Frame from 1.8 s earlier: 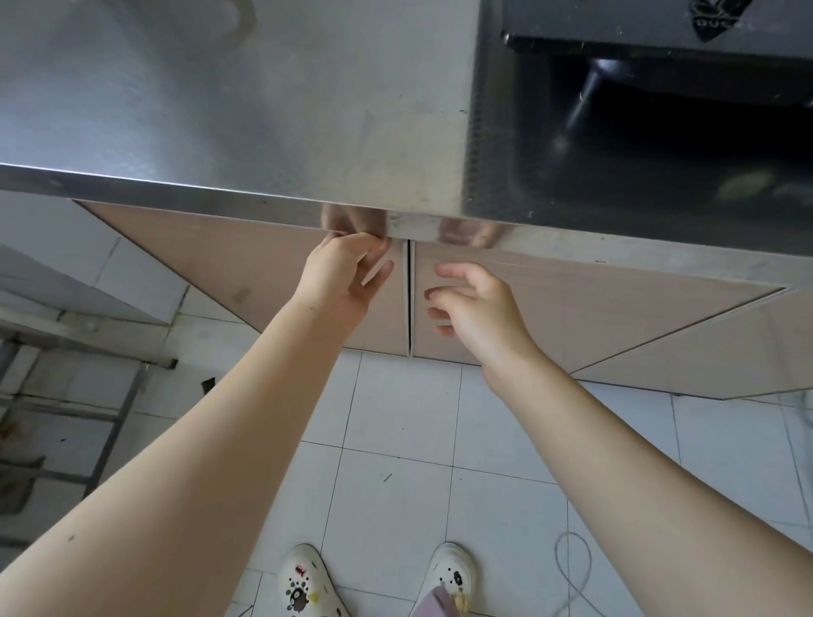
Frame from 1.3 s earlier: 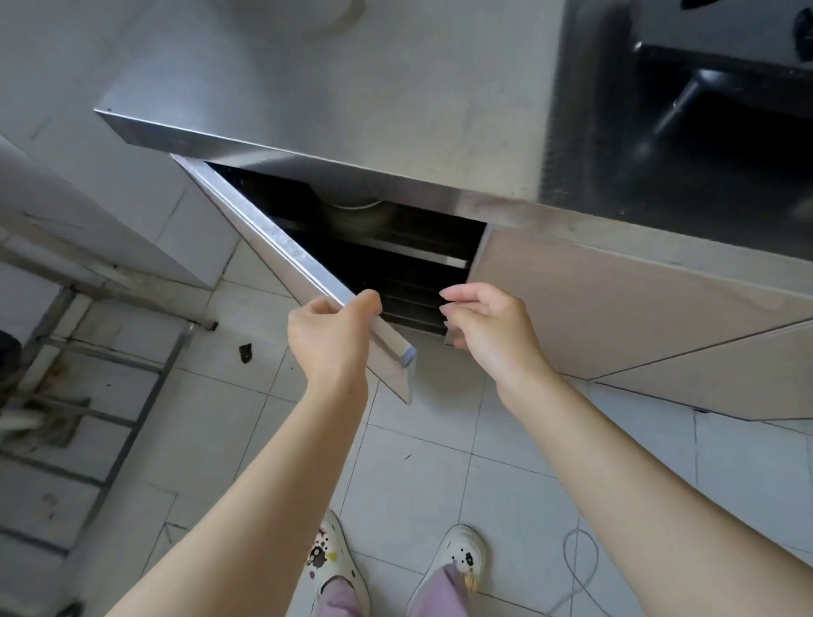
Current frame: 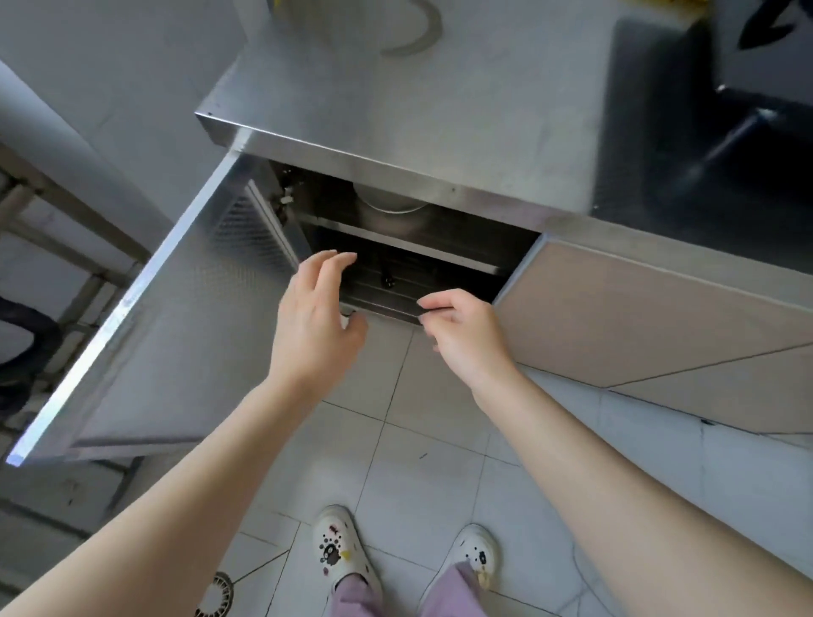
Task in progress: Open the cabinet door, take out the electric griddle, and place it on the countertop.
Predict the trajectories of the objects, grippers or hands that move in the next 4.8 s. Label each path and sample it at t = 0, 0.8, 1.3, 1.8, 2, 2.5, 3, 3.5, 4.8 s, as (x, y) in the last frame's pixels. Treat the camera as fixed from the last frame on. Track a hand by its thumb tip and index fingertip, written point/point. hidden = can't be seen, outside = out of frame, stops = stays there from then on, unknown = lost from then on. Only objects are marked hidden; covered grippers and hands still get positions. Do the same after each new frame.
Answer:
pink cabinet door with steel back: (635, 318) (619, 327) (619, 353) (650, 404) (653, 414) (694, 454) (705, 406) stops
black electric griddle: hidden hidden hidden hidden hidden hidden hidden (416, 263) (427, 235)
left hand: (351, 317)/(347, 253) (577, 250)/(551, 229) (618, 343)/(569, 367) (715, 527)/(681, 558) (709, 499)/(700, 499) (712, 431)/(704, 420) (504, 311)/(513, 307) (394, 287)/(398, 281) (386, 271)/(386, 265)
right hand: (432, 320)/(414, 302) (614, 311)/(604, 293) (687, 343)/(736, 338) (769, 519)/outside outside outside (595, 344)/(569, 329) (445, 314)/(433, 310) (407, 250)/(405, 255)

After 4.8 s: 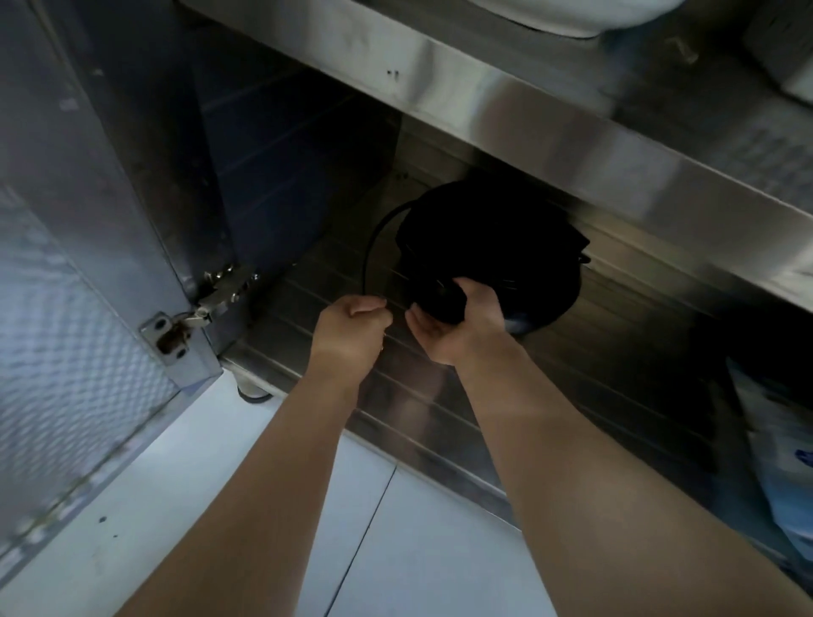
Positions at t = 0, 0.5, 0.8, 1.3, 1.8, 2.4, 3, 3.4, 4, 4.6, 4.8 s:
black electric griddle: (492, 258) (508, 324) (517, 364) (512, 384) (579, 563) hidden hidden hidden hidden hidden hidden
left hand: (382, 311)/(387, 297) (430, 310)/(403, 307) (463, 339)/(433, 331) (468, 351)/(430, 341) (448, 590)/(366, 491) unknown
right hand: (444, 275)/(430, 291) (518, 418)/(507, 413) (575, 456)/(560, 434) (575, 373)/(558, 396) (697, 525)/(629, 519) unknown

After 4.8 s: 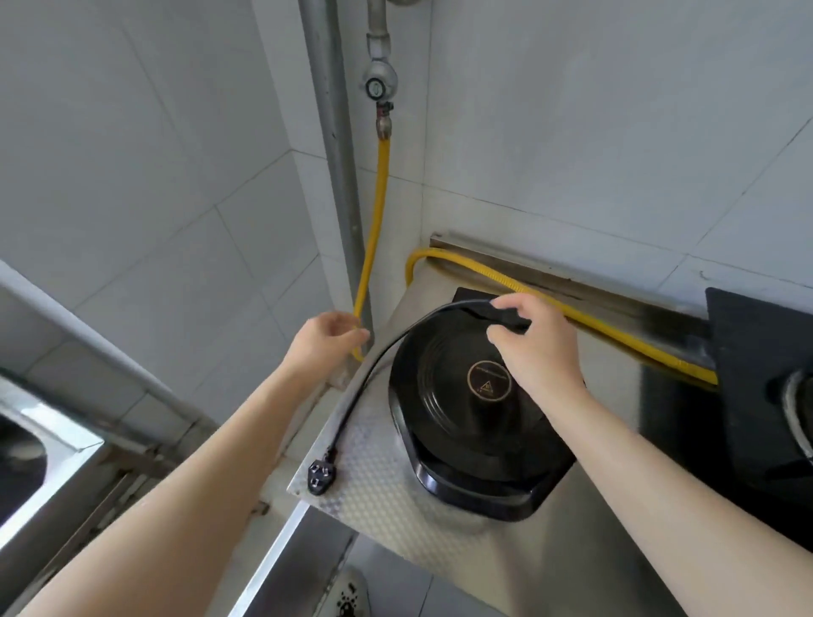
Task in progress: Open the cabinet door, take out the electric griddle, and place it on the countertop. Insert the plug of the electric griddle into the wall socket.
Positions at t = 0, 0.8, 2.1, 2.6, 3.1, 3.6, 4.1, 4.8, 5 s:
black electric griddle: (483, 401) (483, 401) (488, 383) (490, 378) (483, 373) (471, 379) (478, 361) hidden hidden
black power plug with cord: (321, 476) (328, 476) (595, 328) (556, 338) (557, 319) (559, 322) (703, 128) outside outside
left hand: (366, 330)/(360, 321) (275, 406)/(285, 394) (484, 306)/(456, 305) (486, 300)/(474, 309) (478, 291)/(458, 293) (462, 307)/(443, 297) (548, 175)/(537, 149) outside outside
right hand: (491, 326)/(491, 300) (334, 448)/(322, 446) (614, 334)/(611, 341) (568, 344)/(571, 334) (555, 322)/(565, 322) (556, 329)/(564, 332) (686, 147)/(717, 134) outside outside

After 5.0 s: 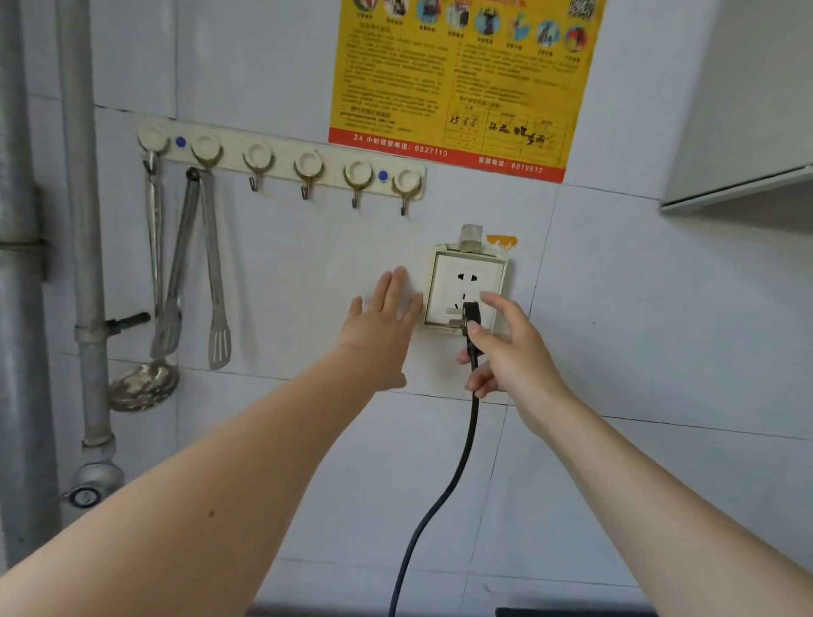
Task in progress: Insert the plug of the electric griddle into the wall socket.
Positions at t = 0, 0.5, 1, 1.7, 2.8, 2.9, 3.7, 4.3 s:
black power plug with cord: (471, 315) (499, 317) (464, 314) (464, 302) (451, 301) (452, 302) (458, 310) hidden
left hand: (404, 372)/(418, 285) (401, 374)/(418, 286) (405, 374)/(420, 288) (441, 326)/(442, 268) (457, 303)/(453, 258) (461, 310)/(454, 260) (452, 314)/(450, 259) outside
right hand: (471, 321)/(475, 295) (484, 319)/(513, 310) (452, 320)/(480, 315) (454, 313)/(480, 307) (471, 306)/(480, 308) (472, 308)/(482, 313) (467, 299)/(479, 334) outside

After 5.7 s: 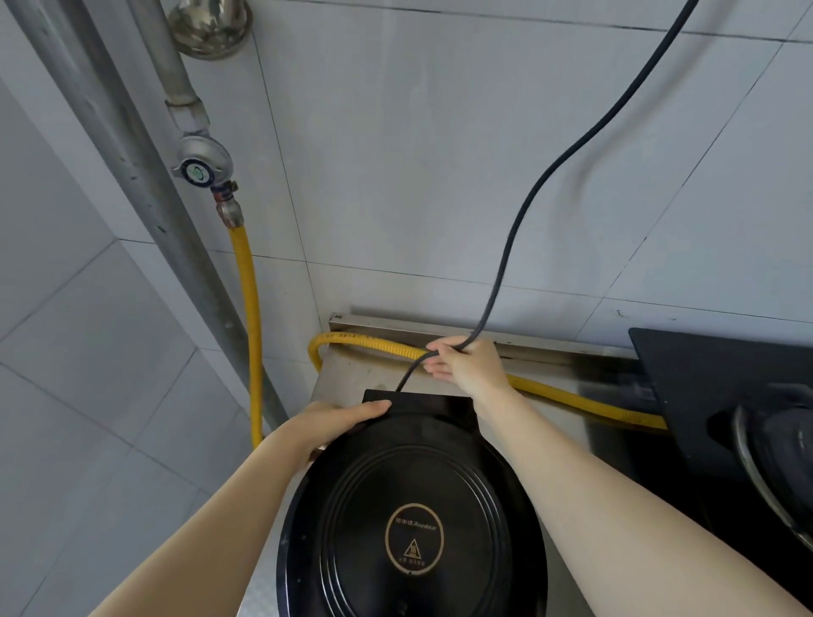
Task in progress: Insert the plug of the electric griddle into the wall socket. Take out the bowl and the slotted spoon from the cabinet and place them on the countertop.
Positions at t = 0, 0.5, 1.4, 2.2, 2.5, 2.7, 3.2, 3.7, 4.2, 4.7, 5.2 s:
black electric griddle: (413, 528) (417, 532) (388, 544) (394, 550) (382, 570) stops
white floral bowl: hidden hidden hidden hidden hidden hidden hidden hidden (402, 599) (400, 605) outside
left hand: (389, 405)/(360, 414) (382, 411)/(367, 429) (347, 449)/(330, 458) (348, 448)/(325, 454) (341, 470)/(314, 433) (438, 595)/(413, 541) outside outside outside (379, 612)/(374, 597) outside
right hand: (440, 348)/(428, 348) (446, 381)/(445, 396) (446, 431)/(446, 431) (458, 439)/(460, 447) (511, 487)/(509, 481) (593, 594)/(577, 559) outside outside outside outside outside

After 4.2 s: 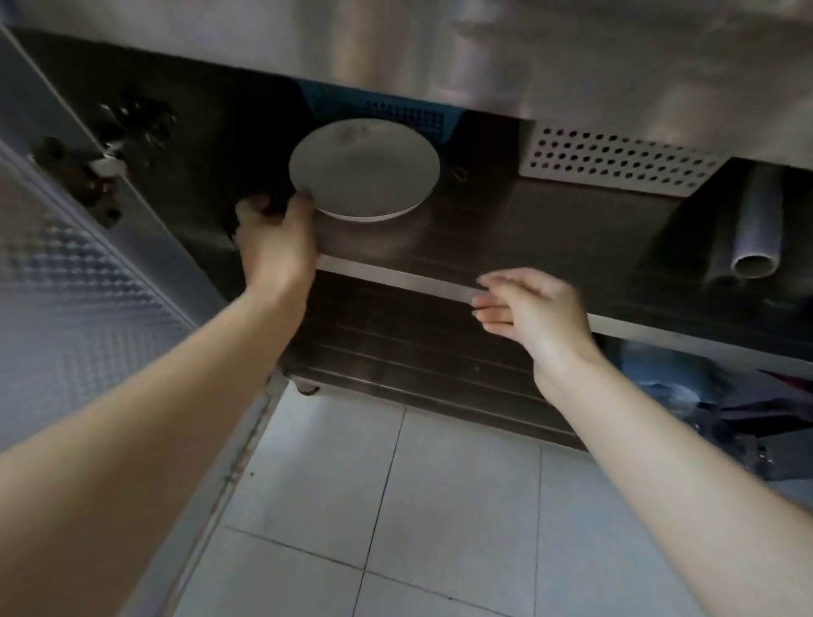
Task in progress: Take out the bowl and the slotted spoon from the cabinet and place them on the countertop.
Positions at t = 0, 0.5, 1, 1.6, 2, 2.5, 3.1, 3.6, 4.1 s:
white floral bowl: (365, 169) (362, 183) (350, 254) hidden hidden hidden outside outside hidden
left hand: (304, 187)/(272, 191) (335, 218)/(331, 214) (288, 365)/(286, 306) unknown
right hand: (488, 283)/(478, 279) (454, 248)/(449, 239) (438, 320)/(429, 318) unknown

